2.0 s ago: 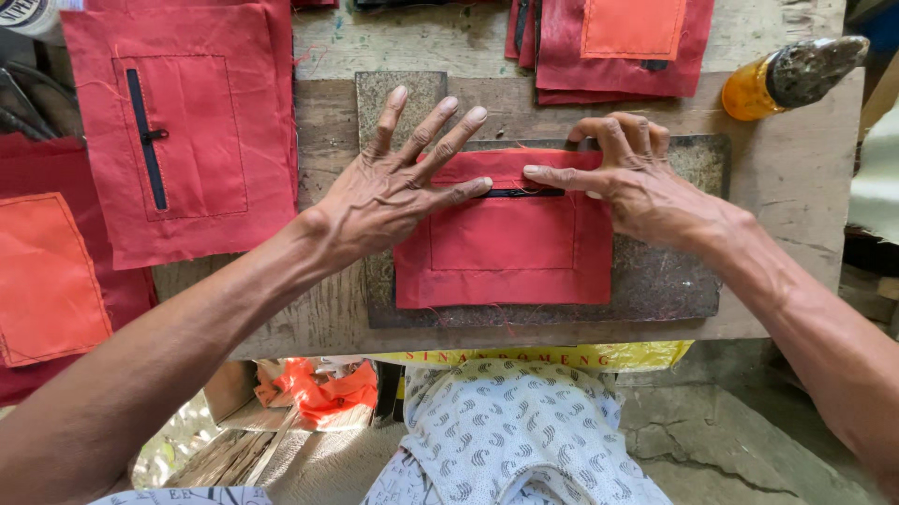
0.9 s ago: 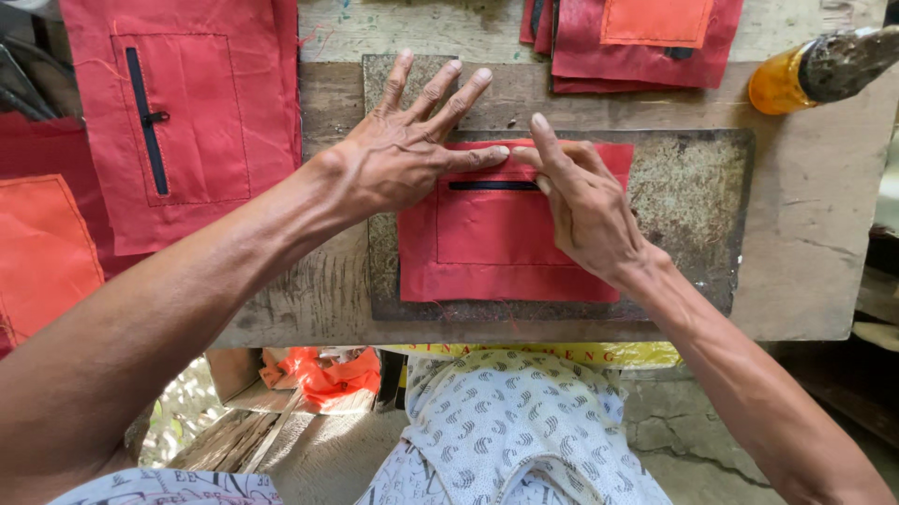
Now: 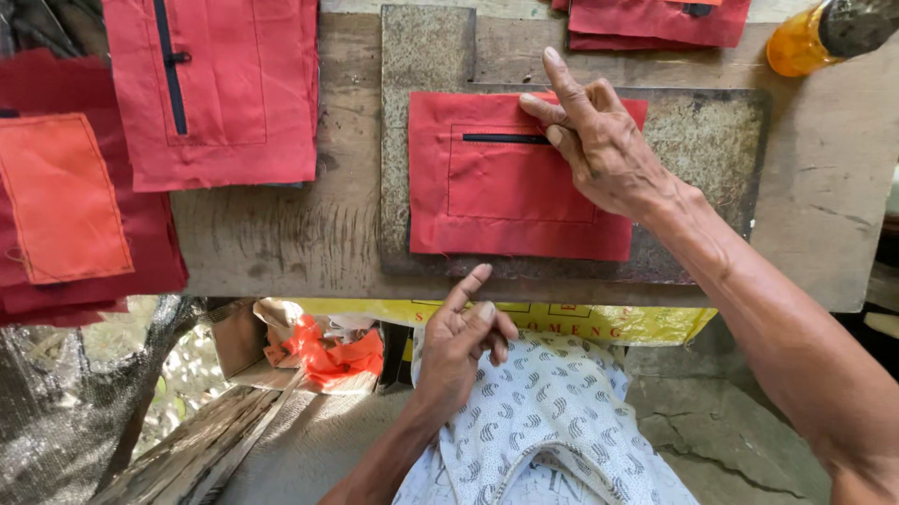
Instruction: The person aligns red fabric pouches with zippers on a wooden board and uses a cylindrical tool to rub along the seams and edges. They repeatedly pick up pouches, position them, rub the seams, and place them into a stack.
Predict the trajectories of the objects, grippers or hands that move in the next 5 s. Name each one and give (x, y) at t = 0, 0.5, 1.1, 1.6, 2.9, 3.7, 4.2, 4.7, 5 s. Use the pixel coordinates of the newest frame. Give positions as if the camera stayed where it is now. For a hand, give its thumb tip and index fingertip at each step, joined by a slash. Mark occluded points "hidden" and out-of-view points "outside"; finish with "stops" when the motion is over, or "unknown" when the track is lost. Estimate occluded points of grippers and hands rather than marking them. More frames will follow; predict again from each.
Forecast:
red fabric pouch panel with black zipper: (524, 177) (524, 177) (526, 185) (526, 183) (528, 174) (539, 176) (544, 176) stops
left hand: (487, 308)/(487, 270) (433, 288)/(434, 260) (517, 259)/(517, 273) (516, 256)/(518, 279) (433, 244)/(443, 252) (458, 224)/(450, 241) (463, 215)/(450, 250) (453, 228)/(453, 254) (441, 230)/(444, 252)
right hand: (548, 129)/(555, 48) (549, 134)/(553, 61) (553, 135)/(552, 60) (555, 130)/(554, 51) (505, 259)/(524, 120) (499, 166)/(485, 116) (489, 168)/(479, 123) (467, 178)/(466, 121) (463, 177)/(461, 118)

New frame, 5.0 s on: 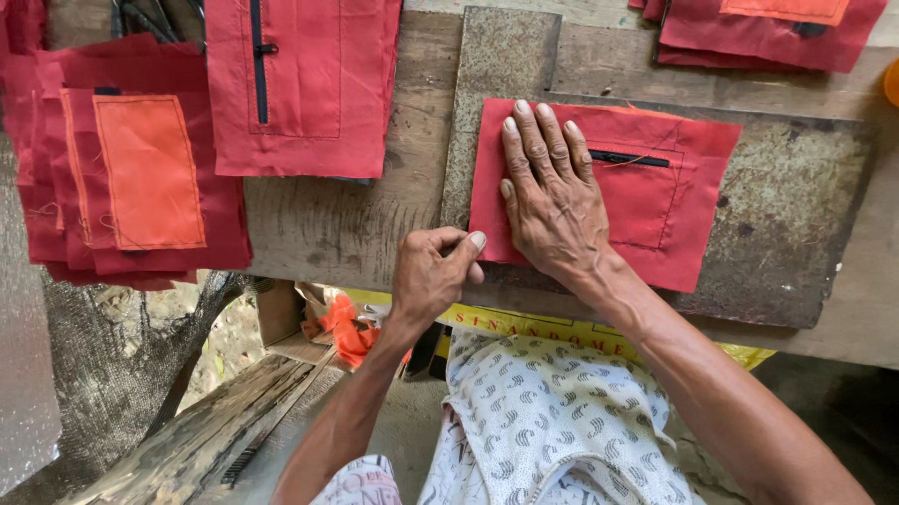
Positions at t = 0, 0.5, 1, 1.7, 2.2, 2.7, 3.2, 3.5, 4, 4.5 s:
left hand: (479, 236)/(481, 258) (476, 238)/(479, 254) (472, 239)/(473, 258) (454, 236)/(434, 246) (486, 213)/(429, 177) (481, 197)/(441, 178) (565, 202)/(553, 114) (576, 195)/(596, 141) (587, 222)/(621, 166) (583, 224)/(618, 177)
right hand: (508, 184)/(512, 122) (489, 201)/(484, 134) (482, 218)/(484, 135) (464, 240)/(485, 134) (498, 291)/(489, 242) (514, 298)/(476, 253) (501, 305)/(475, 280) (541, 325)/(526, 304) (675, 262)/(749, 201) (691, 251)/(725, 181)

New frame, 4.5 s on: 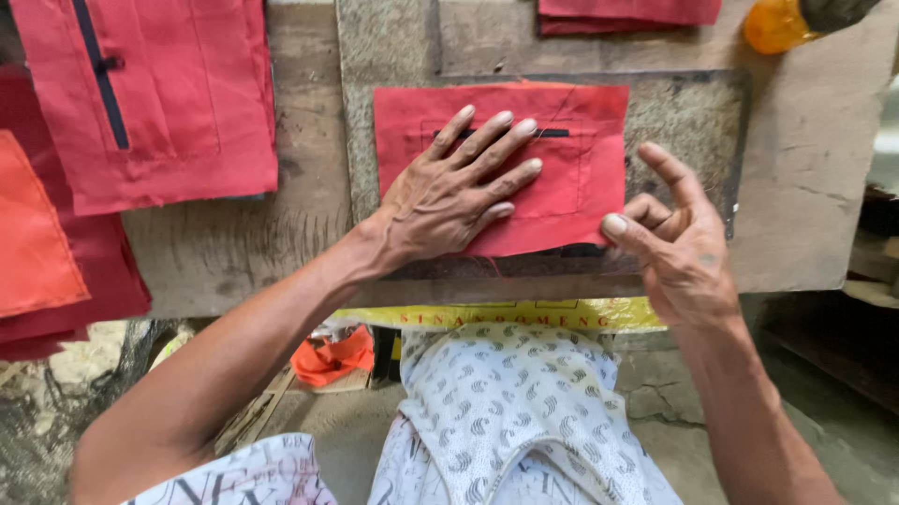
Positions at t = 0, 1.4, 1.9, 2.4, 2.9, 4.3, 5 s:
left hand: (512, 210)/(538, 159) (536, 193)/(543, 166) (566, 229)/(576, 146) (573, 220)/(584, 156) (582, 245)/(594, 138) (541, 260)/(593, 120) (774, 104)/outside
right hand: (613, 224)/(638, 150) (614, 247)/(656, 167) (607, 244)/(654, 166) (605, 244)/(650, 167) (598, 239)/(654, 158) (569, 258)/(599, 147) (573, 268)/(621, 142)

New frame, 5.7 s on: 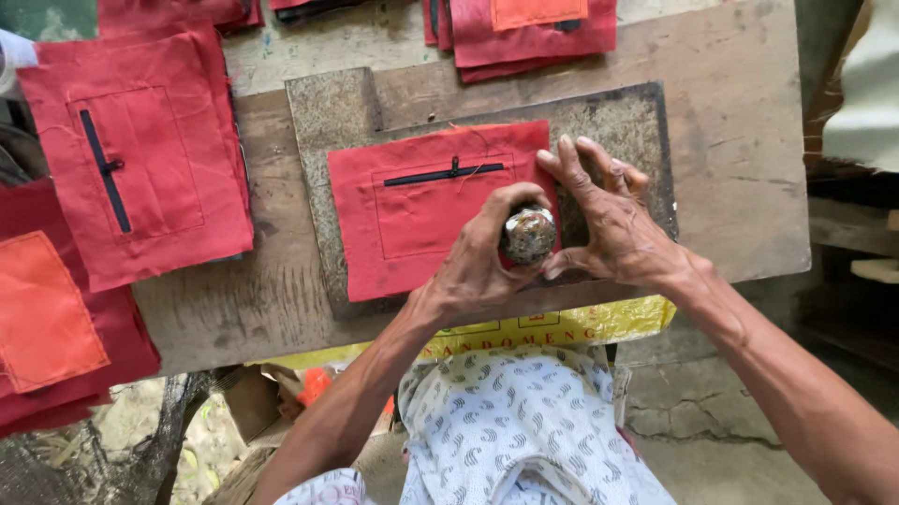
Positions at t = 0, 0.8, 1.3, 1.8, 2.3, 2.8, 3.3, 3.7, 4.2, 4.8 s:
crusty-topped bottle of amber liquid: (527, 236) (547, 240) (508, 251) (452, 298) (405, 274) (379, 291) (383, 250) (376, 217) (359, 199) (368, 154)
left hand: (553, 273)/(543, 208) (571, 282)/(564, 224) (546, 278)/(526, 226) (482, 303)/(448, 260) (447, 274)/(408, 233) (415, 284)/(372, 246) (411, 260)/(364, 224) (404, 248)/(361, 205) (390, 201)/(338, 164) (403, 175)/(359, 121)
right hand: (554, 285)/(567, 144) (559, 214)/(576, 130) (553, 237)/(568, 135) (513, 218)/(523, 145) (471, 221)/(461, 165) (473, 220)/(463, 163) (419, 225)/(401, 174) (425, 216)/(406, 163) (418, 223)/(409, 171) (430, 226)/(437, 161)

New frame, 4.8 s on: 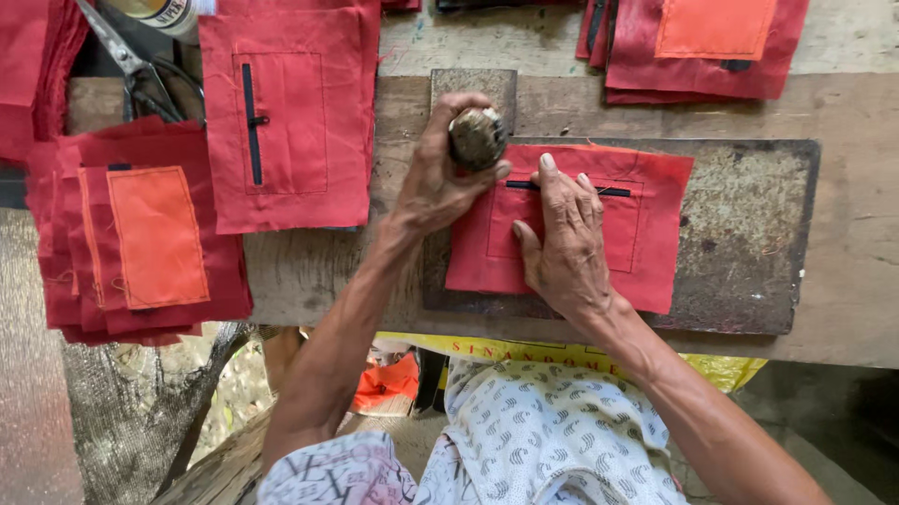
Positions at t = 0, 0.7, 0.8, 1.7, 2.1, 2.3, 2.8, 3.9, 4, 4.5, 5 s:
crusty-topped bottle of amber liquid: (476, 142) (563, 137) (583, 140) (515, 133) (462, 182) (452, 191) (455, 174) (462, 169) (475, 245) (603, 263) (698, 184)
left hand: (511, 168)/(486, 107) (576, 173)/(578, 101) (599, 179)/(609, 102) (541, 167)/(534, 100) (494, 202)/(478, 146) (487, 208)/(466, 149) (485, 197)/(467, 139) (496, 193)/(463, 139) (501, 267)/(486, 213) (597, 310)/(583, 209) (609, 250)/(618, 215)
right hand: (523, 224)/(554, 161) (538, 216)/(596, 160) (542, 212)/(598, 161) (543, 213)/(576, 158) (542, 213)/(567, 158) (541, 209)/(564, 151) (541, 212)/(561, 156) (533, 215)/(553, 159) (539, 208)/(559, 152) (634, 278)/(662, 168) (669, 226)/(715, 164)

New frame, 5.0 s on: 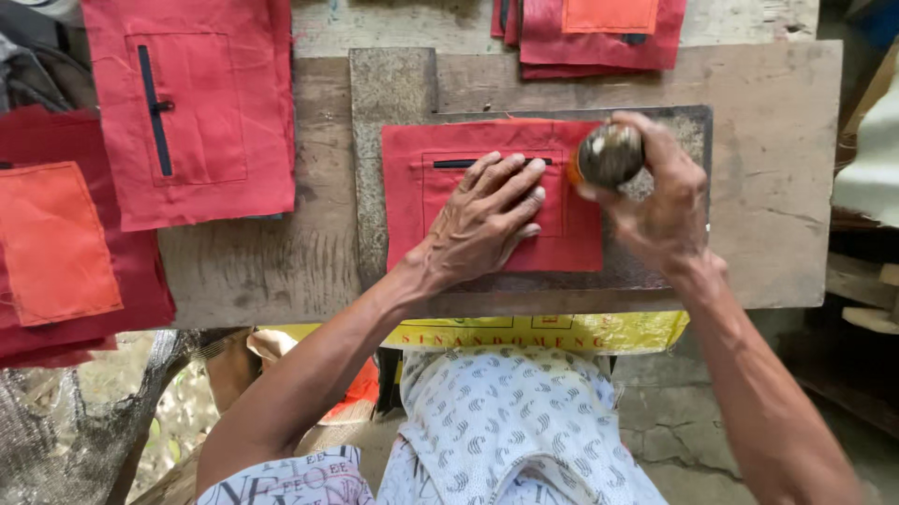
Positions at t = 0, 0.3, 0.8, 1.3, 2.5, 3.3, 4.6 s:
red fabric pouch panel with black zipper: (494, 198) (488, 209) (490, 205) (496, 203) (502, 215) (503, 210) (494, 214)
crusty-topped bottle of amber liquid: (604, 159) (606, 207) (535, 145) (527, 132) (623, 155) (620, 154) (623, 216)
left hand: (536, 229)/(540, 195) (529, 255)/(535, 217) (540, 271)/(538, 222) (544, 266)/(539, 221) (551, 281)/(540, 233) (548, 275)/(542, 230) (536, 261)/(533, 227)
right hand: (585, 200)/(616, 138) (589, 263)/(605, 207) (536, 173)/(545, 113) (523, 160)/(523, 97) (614, 194)/(644, 126) (601, 188)/(631, 116) (606, 258)/(636, 196)

